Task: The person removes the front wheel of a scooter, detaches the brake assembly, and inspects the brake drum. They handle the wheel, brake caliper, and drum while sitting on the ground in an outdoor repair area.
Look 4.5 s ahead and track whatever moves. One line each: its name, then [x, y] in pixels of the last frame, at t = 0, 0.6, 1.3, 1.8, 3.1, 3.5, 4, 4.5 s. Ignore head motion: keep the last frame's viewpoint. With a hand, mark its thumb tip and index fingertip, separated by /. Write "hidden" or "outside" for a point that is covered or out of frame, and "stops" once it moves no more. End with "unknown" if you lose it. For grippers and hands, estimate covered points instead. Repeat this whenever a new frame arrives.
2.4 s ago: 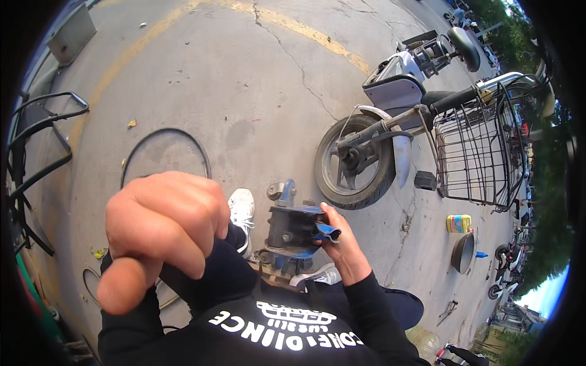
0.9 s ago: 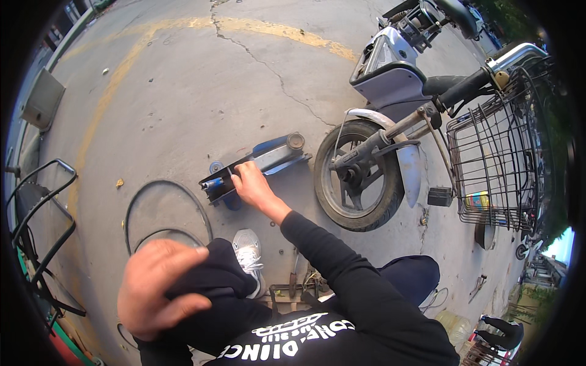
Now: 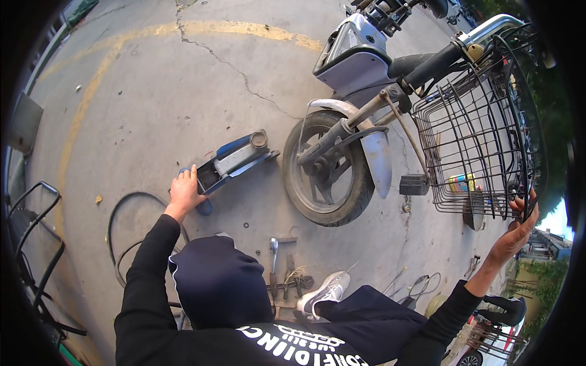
blue floor jack: [231, 163] [237, 132] [271, 111] [281, 109] [272, 108] stops
silver scooter with wire basket: [401, 91] [404, 96] [406, 101] [409, 103] [404, 95] [433, 110] [410, 118] [404, 149]
left hand: [204, 199]/[193, 165] [211, 154]/[208, 123] [247, 125]/[253, 97] [258, 123]/[263, 94] [283, 144]/[291, 145] [394, 126]/[391, 115] [283, 158]/[282, 161] [276, 271]/[269, 277]
right hand: [535, 221]/[525, 194] [535, 231]/[521, 220] [533, 242]/[520, 233] [532, 246]/[522, 235] [511, 185]/[504, 169] [501, 167]/[497, 159] [508, 170]/[502, 164] [524, 197]/[512, 198]

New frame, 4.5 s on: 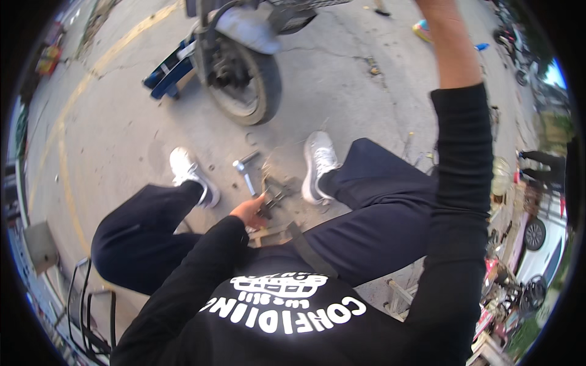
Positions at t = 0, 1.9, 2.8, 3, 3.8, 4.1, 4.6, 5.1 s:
silver scooter with wire basket: [224, 9] outside outside outside outside outside outside outside
small wooden folding stool: [273, 236] [289, 235] [257, 208] stops
left hand: [261, 197]/[264, 208] [295, 251]/[286, 258] [257, 119]/[258, 134] [190, 63]/[198, 65] [226, 62]/[215, 59] [224, 65]/[218, 62] stops

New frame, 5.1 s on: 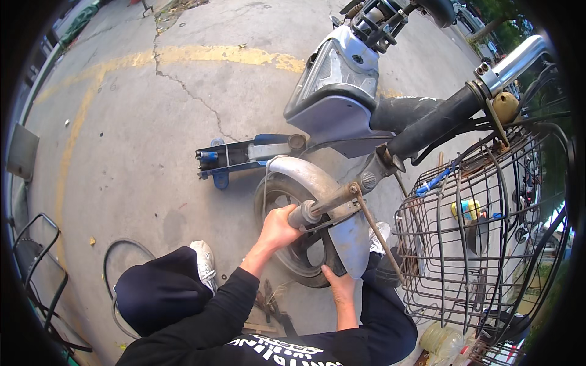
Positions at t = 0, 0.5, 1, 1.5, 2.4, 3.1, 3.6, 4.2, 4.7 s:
silver scooter with wire basket: [386, 159] [393, 160] [393, 157] [386, 156] [357, 118] [366, 125] [347, 156] [326, 131] [323, 144]
scooter front wheel: [300, 229] [297, 229] [292, 228] [287, 228] [287, 221] [284, 223] [263, 237] [240, 220] [242, 222]
left hand: [305, 227]/[301, 216] [308, 225]/[305, 213] [303, 223]/[301, 209] [298, 223]/[296, 209] [293, 199]/[292, 188] [254, 242]/[248, 235] [268, 280]/[244, 247] [232, 253]/[214, 217] [242, 256]/[221, 226]
right hand: [322, 268]/[340, 253] [323, 263]/[341, 246] [321, 260]/[340, 242] [313, 259]/[326, 242] [315, 243]/[332, 221] [305, 265]/[322, 246] [240, 285]/[266, 261] [272, 231]/[272, 227] [272, 225]/[267, 226]

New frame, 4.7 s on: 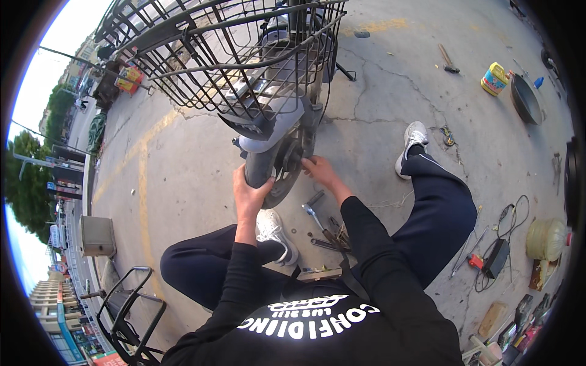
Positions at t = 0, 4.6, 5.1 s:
silver scooter with wire basket: [279, 73] [306, 76] [297, 70]
scooter front wheel: [275, 165] [285, 184] [286, 187]

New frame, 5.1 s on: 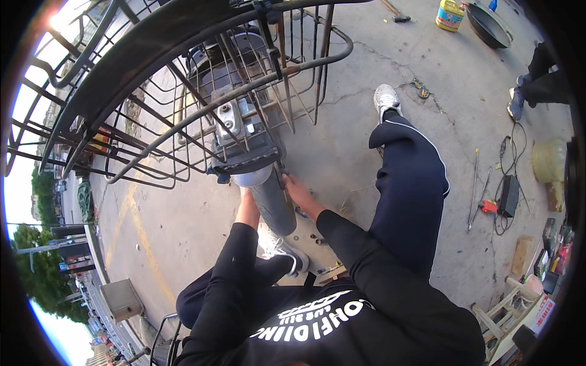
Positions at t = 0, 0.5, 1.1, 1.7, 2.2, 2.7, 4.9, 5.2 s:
silver scooter with wire basket: [229, 87] [232, 91] [212, 65] [212, 65] [212, 65] [212, 65] hidden hidden
scooter front wheel: [273, 199] [275, 192] [294, 175] [298, 168] [295, 168] [302, 167] [255, 191] [244, 193]
long axle bolt: [285, 178] [330, 170] [382, 161] stops
right hand: [284, 175]/[281, 182] [286, 176]/[281, 181] [300, 177]/[292, 178] [314, 179]/[306, 174] [308, 180]/[303, 174] [305, 174]/[302, 169] [265, 190]/[275, 174] [256, 195]/[274, 175]

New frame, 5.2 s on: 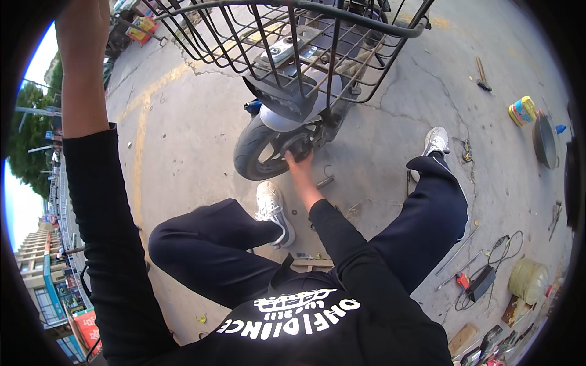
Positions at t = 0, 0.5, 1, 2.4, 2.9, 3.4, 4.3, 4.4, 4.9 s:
silver scooter with wire basket: hidden [308, 57] [308, 57] hidden hidden hidden [326, 40] [320, 39] [321, 51]
scooter front wheel: [273, 145] [273, 142] [276, 144] [280, 143] [271, 149] [252, 170] [349, 205] [359, 197] [372, 177]
round black drum brake assembly: [298, 147] [298, 144] [298, 146] [372, 167] [372, 167] [372, 167] hidden hidden hidden

